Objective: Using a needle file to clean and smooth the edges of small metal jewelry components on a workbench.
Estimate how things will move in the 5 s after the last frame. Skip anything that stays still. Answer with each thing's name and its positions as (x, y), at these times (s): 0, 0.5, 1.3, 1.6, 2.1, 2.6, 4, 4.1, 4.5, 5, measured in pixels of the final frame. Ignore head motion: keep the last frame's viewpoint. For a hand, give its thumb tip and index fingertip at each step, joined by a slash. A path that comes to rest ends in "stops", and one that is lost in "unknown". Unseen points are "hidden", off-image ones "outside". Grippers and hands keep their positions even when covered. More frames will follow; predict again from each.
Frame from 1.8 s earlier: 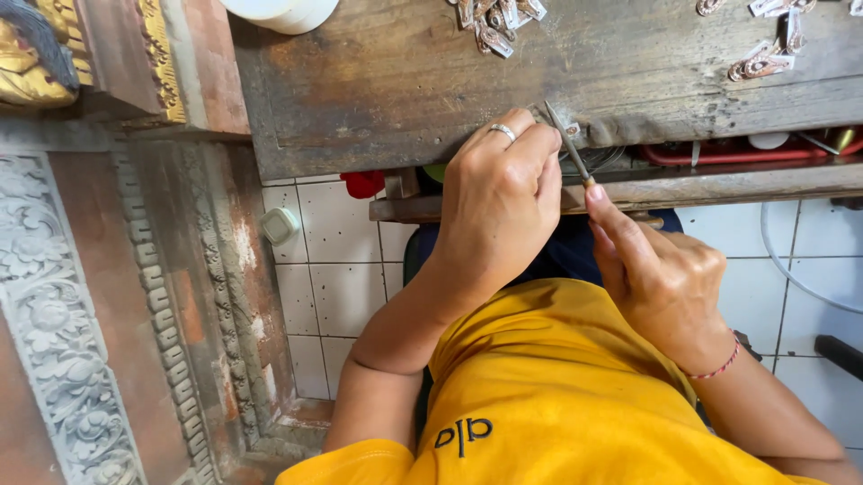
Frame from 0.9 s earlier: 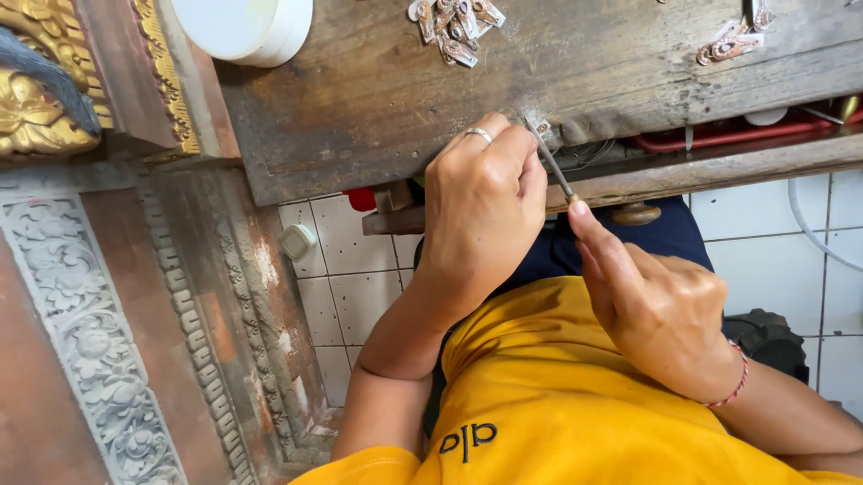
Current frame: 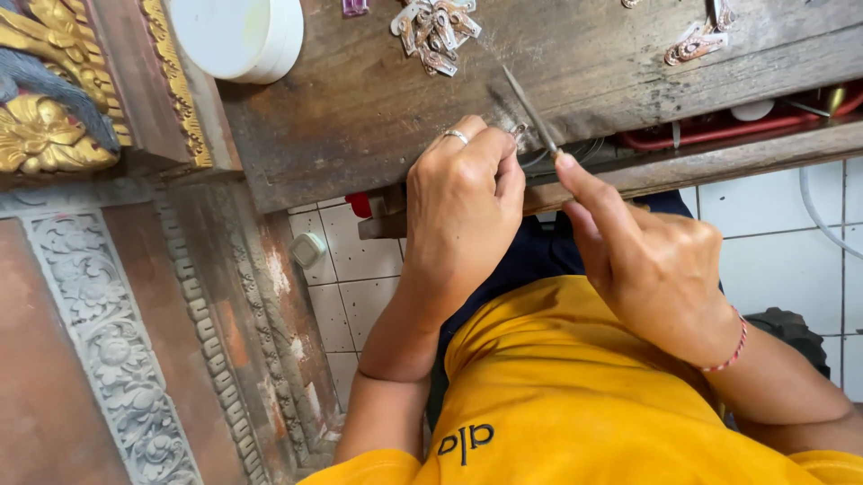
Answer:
needle file: (534, 117) (523, 132) (537, 161) (511, 117) (533, 107) (534, 145) (540, 167) (539, 166) (532, 158) (529, 155)
left hand: (500, 153)/(502, 166) (503, 149)/(502, 156) (497, 154)/(489, 175) (499, 155)/(493, 175) (497, 155)/(492, 175) (496, 156)/(492, 175) (492, 154)/(490, 177) (492, 156)/(490, 179) (504, 144)/(505, 163) (493, 142)/(498, 156)
right hand: (574, 207)/(563, 164) (572, 205)/(552, 173) (577, 227)/(561, 198) (559, 198)/(544, 162) (575, 193)/(562, 152) (586, 216)/(567, 185) (587, 234)/(569, 201) (587, 232)/(568, 201) (592, 232)/(561, 195) (587, 239)/(564, 191)

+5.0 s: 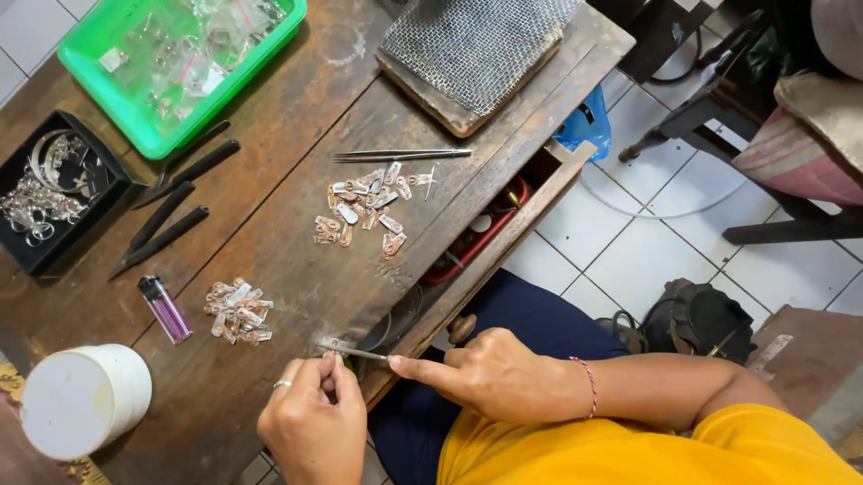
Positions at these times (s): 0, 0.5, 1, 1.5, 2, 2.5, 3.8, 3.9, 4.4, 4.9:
needle file: (359, 353) (361, 324) (374, 343) (380, 349) (375, 351) (348, 336) (349, 348) (341, 347) (338, 344) (330, 343)
left hand: (328, 362)/(337, 368) (326, 365)/(335, 378) (326, 370)/(331, 388) (318, 366)/(326, 386) (319, 369)/(327, 387) (324, 368)/(328, 382) (320, 367)/(326, 384) (320, 364)/(326, 383) (321, 361)/(329, 376) (320, 363)/(329, 376)
right hand: (440, 377)/(395, 362) (430, 357)/(399, 337) (435, 367)/(406, 352) (438, 366)/(410, 358) (436, 371)/(407, 360) (416, 369)/(387, 346) (420, 368)/(386, 359) (413, 363)/(377, 356) stops

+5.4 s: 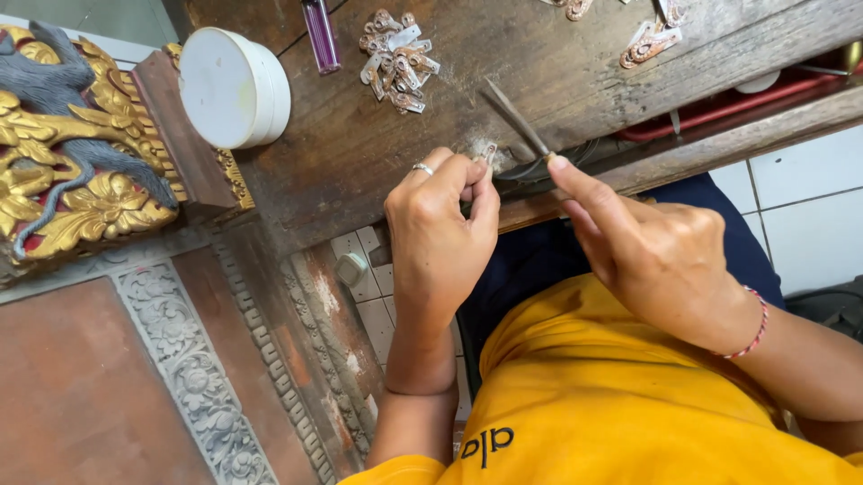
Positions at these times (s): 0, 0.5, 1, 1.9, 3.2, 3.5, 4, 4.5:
needle file: (522, 124) (511, 177) (516, 181) (509, 159) (503, 149) (541, 162) (499, 152) (503, 146)
left hand: (478, 167)/(475, 192) (475, 174)/(479, 198) (476, 174)/(478, 199) (486, 176)/(485, 170) (473, 171)/(478, 184) stops
right hand: (572, 208)/(553, 170) (583, 238)/(545, 208) (582, 242)/(551, 212) (573, 228)/(544, 194) (566, 209)/(541, 187) (595, 230)/(577, 203) (567, 209)/(538, 185) (569, 211)/(542, 184)

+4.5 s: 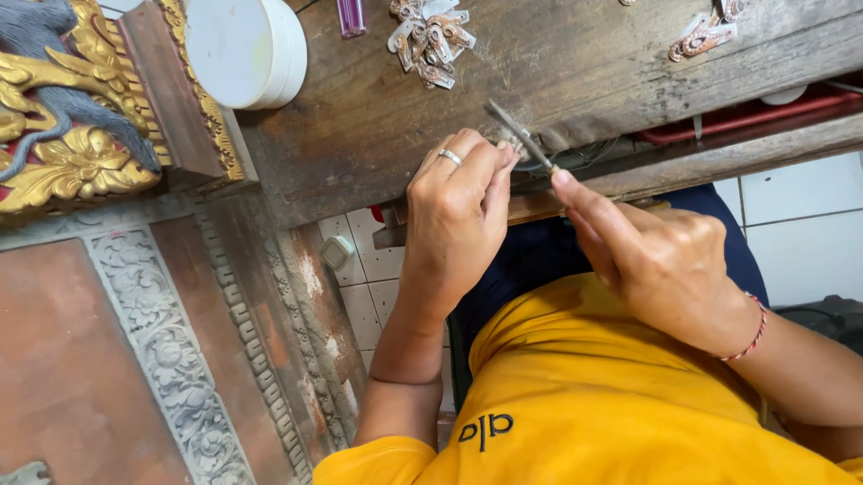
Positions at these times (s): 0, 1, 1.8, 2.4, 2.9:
needle file: (526, 140) (510, 128) (533, 175) (522, 121) (532, 171)
right hand: (586, 213)/(563, 183) (570, 210)/(547, 172) (605, 259)/(565, 215) (582, 209)/(555, 167) (594, 239)/(567, 207)

